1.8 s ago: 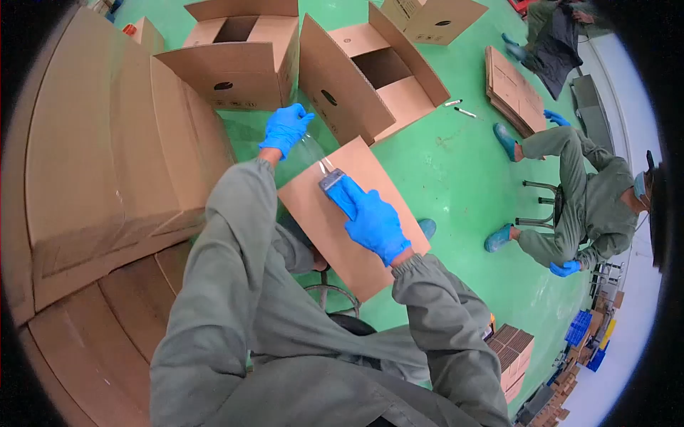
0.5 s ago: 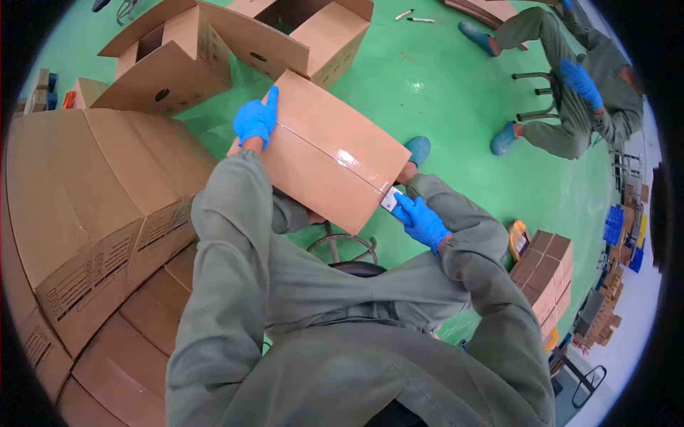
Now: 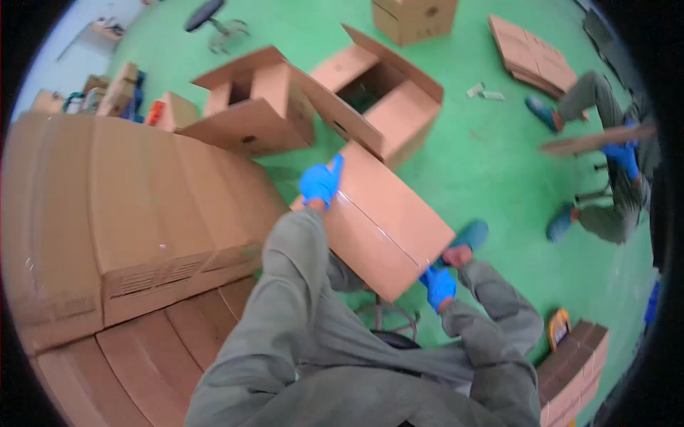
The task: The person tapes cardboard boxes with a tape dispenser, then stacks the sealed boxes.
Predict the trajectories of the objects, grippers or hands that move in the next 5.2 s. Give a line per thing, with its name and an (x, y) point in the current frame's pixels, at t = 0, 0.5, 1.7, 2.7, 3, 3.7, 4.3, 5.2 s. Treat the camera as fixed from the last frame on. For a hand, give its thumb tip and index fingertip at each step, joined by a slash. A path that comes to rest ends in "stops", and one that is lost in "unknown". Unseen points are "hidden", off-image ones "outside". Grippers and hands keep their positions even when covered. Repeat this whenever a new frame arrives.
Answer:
blue tape dispenser: (430, 273) hidden (434, 286) (432, 284) (434, 286) (497, 237) (490, 186) (422, 250)
brown cardboard box: (374, 221) (407, 231) hidden hidden hidden hidden hidden hidden
brown cardboard box: (372, 101) (372, 101) (372, 101) (372, 101) (372, 101) (382, 104) (400, 241) (397, 231)
left hand: (339, 159)/(327, 177) (383, 222)/(364, 201) unknown
right hand: (429, 280)/(424, 265) (432, 297)/(435, 284) (432, 300)/(433, 261) (434, 289)/(435, 261) (432, 292)/(427, 272) (499, 250)/(524, 223) (482, 214)/(514, 179) (427, 273)/(433, 242)

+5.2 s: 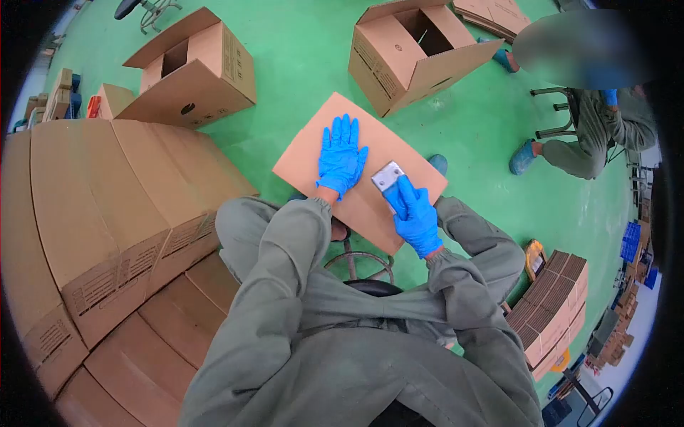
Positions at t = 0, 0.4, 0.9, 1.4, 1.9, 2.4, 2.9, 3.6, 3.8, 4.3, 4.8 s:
blue tape dispenser: (392, 188) (386, 186) (331, 154) (322, 152) (391, 198) (405, 212) (398, 203) (406, 184) (401, 174) (463, 150) (610, 137)
brown cardboard box: (360, 173) (355, 179) (338, 170) (356, 172) (361, 176) (347, 158) (350, 154) (357, 159) (366, 149) (400, 124) hidden
left hand: (365, 149)/(353, 120) (393, 147)/(368, 163) (274, 89)/(267, 105) (309, 118)/(293, 125) (328, 114)/(312, 133) (295, 92)/(279, 110) (289, 91)/(275, 110) (285, 104)/(275, 124) (288, 101)/(277, 122) (318, 71)/(313, 102) unknown
right hand: (401, 211)/(403, 177) (394, 210)/(396, 175) (354, 176)/(336, 141) (341, 168)/(321, 137) (402, 216)/(394, 200) (408, 226)/(405, 205) (400, 206)/(393, 193) (412, 196)/(411, 178) (409, 184)/(409, 169) (470, 167)/(474, 117) (597, 172)/(589, 118)

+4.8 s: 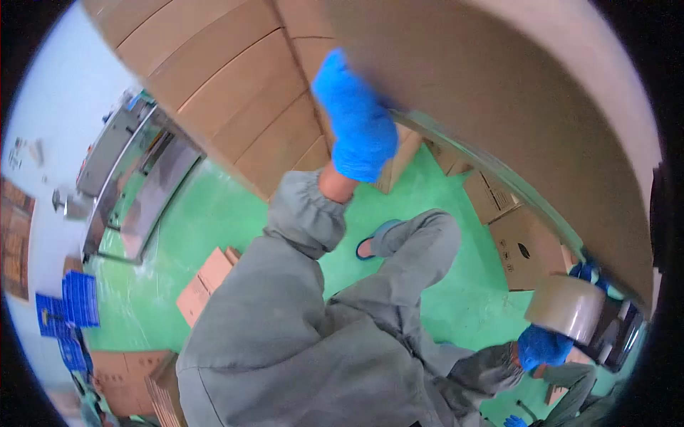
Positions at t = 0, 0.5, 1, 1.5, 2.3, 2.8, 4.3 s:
blue tape dispenser: (582, 315) (465, 236) (509, 310) (521, 359) (528, 378) (527, 376) (563, 302)
brown cardboard box: (502, 128) (299, 233) (338, 221) (338, 187) (344, 197) (356, 190) (372, 174)
brown cardboard box: (542, 243) (542, 243) (542, 243) (542, 243) (542, 243) (542, 243) (460, 284)
left hand: (386, 69)/(364, 51) (279, 315)/(237, 285) (345, 272)/(326, 234) (344, 237)/(327, 201) (360, 228)/(336, 209) (375, 203)/(359, 179) (472, 269)/(473, 258)
right hand: (564, 323)/(578, 301) (470, 259)/(481, 220) (505, 326)/(533, 298) (514, 374)/(520, 366) (515, 387)/(521, 377) (517, 385)/(524, 374) (556, 303)/(565, 308)

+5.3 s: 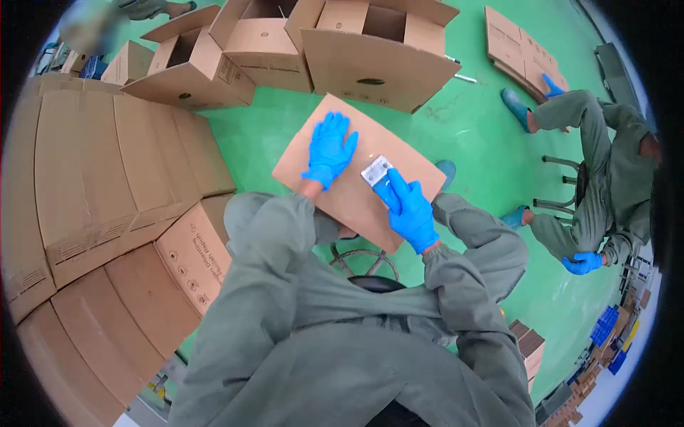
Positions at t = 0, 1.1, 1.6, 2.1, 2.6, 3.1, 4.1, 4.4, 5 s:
blue tape dispenser: (383, 184) (305, 152) (311, 153) (421, 218) (391, 189) (401, 190) (338, 269) (205, 333) (496, 216)
brown cardboard box: (358, 173) (371, 179) (362, 178) (355, 169) (326, 151) (323, 154) (165, 353) (177, 352) (167, 287)
left hand: (361, 140)/(347, 113) (307, 129)/(297, 138) (310, 115)/(313, 137) (311, 109)/(297, 129) (269, 95)/(257, 114) (264, 101)/(254, 121) (258, 422)/(241, 406) (252, 378)/(239, 379) (283, 311)/(287, 301)
right hand: (395, 207)/(395, 173) (321, 165)/(309, 142) (322, 170)/(310, 151) (440, 238)/(425, 208) (400, 200)/(389, 179) (406, 201)/(406, 192) (324, 283)/(290, 264) (238, 349)/(183, 292) (500, 245)/(492, 209)

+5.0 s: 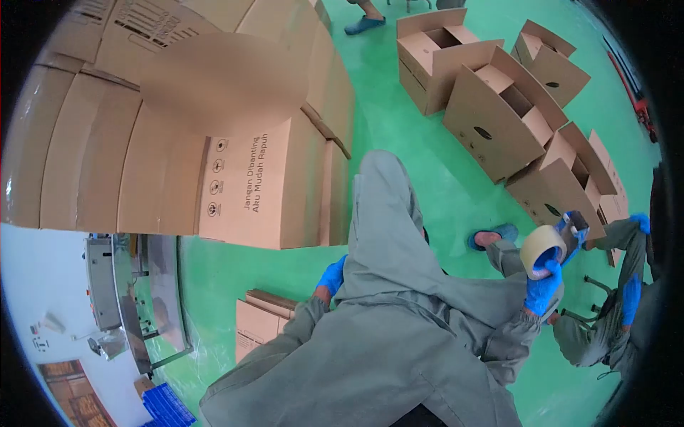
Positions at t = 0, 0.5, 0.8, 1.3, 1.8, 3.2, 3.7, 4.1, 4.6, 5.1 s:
blue tape dispenser: (553, 246) (567, 291) (565, 294) (566, 290) (575, 180) (479, 177) (455, 145) (449, 142) (467, 165) (487, 232)
brown cardboard box: (498, 114) (498, 114) (498, 114) (504, 124) (467, 172) (463, 161) (458, 153) (460, 186) (467, 164) (464, 164)
left hand: (348, 255)/(352, 253) (340, 238)/(346, 237) (441, 114)/(443, 111) (504, 155)/(500, 150) (470, 198)/(463, 154) (493, 147)/(475, 159) (429, 96)/(417, 106) (431, 138)/(418, 142) (458, 126)/(440, 138) (451, 111)/(431, 120)
right hand: (550, 267)/(550, 243) (560, 306)/(564, 287) (553, 305)/(560, 290) (562, 300)/(566, 285) (572, 192)/(593, 184) (481, 199)/(487, 169) (466, 165)/(462, 138) (458, 158)/(452, 136) (468, 176)/(468, 164) (488, 248)/(492, 224)

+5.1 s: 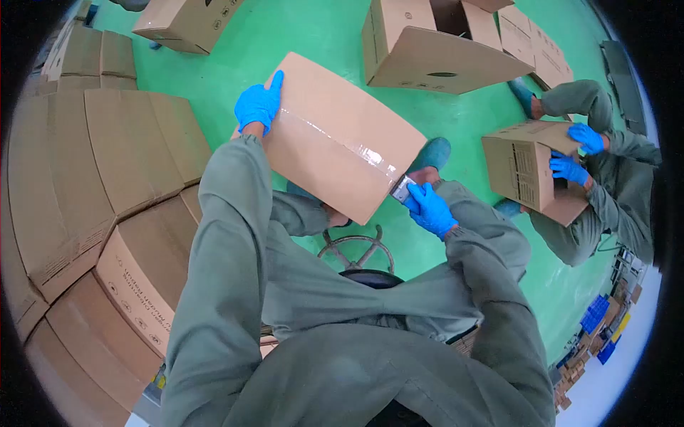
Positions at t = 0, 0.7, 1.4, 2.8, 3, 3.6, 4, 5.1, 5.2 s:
blue tape dispenser: (405, 192) (423, 208) (489, 208) (522, 191) (529, 192) (522, 199) (450, 112) (368, 167) (367, 167)
brown cardboard box: (331, 139) (327, 139) (70, 393) (112, 326) stops
brown cardboard box: (438, 45) (438, 45) (438, 45) (438, 45) (438, 45) (346, 138) (348, 177) (334, 164) (335, 161)
left hand: (280, 73)/(264, 96) (264, 80)/(252, 102) outside (370, 92)/(329, 70) (391, 31)/(367, 14) (294, 210)/(280, 186) (322, 215)/(310, 191) (368, 106)/(346, 135) (359, 107)/(345, 138)
right hand: (415, 207)/(407, 182) (426, 212)/(418, 193) (474, 251)/(472, 176) (521, 209)/(519, 187) (527, 208)/(525, 186) (521, 219)/(539, 179) (440, 126)/(468, 88) (382, 192)/(379, 149) (382, 194)/(379, 152)

